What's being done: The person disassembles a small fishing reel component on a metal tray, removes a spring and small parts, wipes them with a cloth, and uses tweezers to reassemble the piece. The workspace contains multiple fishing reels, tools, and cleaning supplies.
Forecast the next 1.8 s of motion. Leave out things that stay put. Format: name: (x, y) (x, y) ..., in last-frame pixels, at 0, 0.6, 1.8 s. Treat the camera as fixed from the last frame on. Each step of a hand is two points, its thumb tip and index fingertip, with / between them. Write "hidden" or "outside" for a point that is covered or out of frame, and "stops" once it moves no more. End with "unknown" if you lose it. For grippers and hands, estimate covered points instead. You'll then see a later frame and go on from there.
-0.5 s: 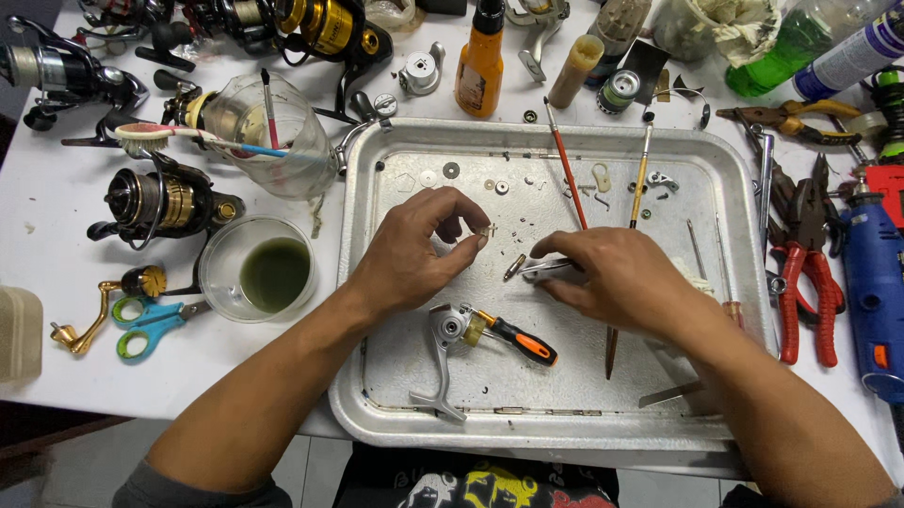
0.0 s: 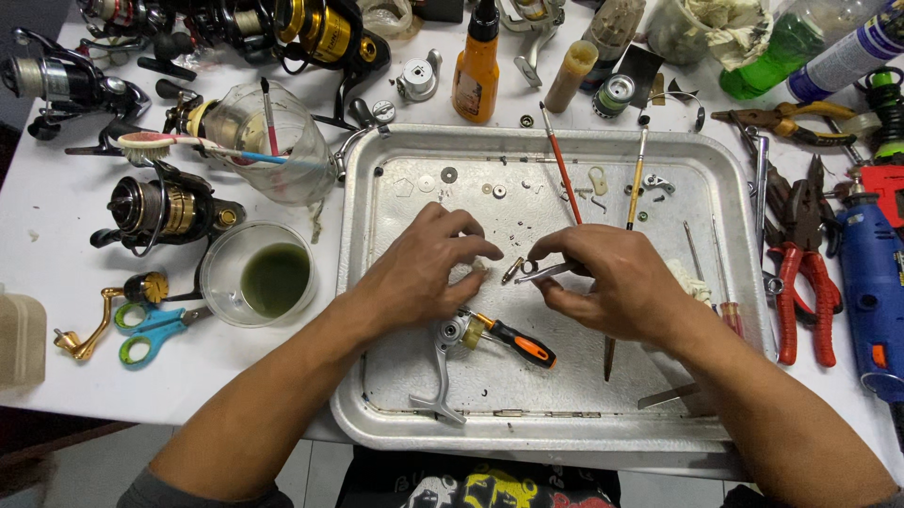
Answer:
metal tweezers: (548, 272) (528, 284) (538, 249)
small ring-shaped reel part: (530, 265) (509, 267) (501, 237)
left hand: (485, 271)/(496, 258) (505, 274)/(504, 266) (495, 255)/(504, 225)
right hand: (540, 279)/(527, 251) (523, 278)/(507, 259) (539, 265)/(532, 238)

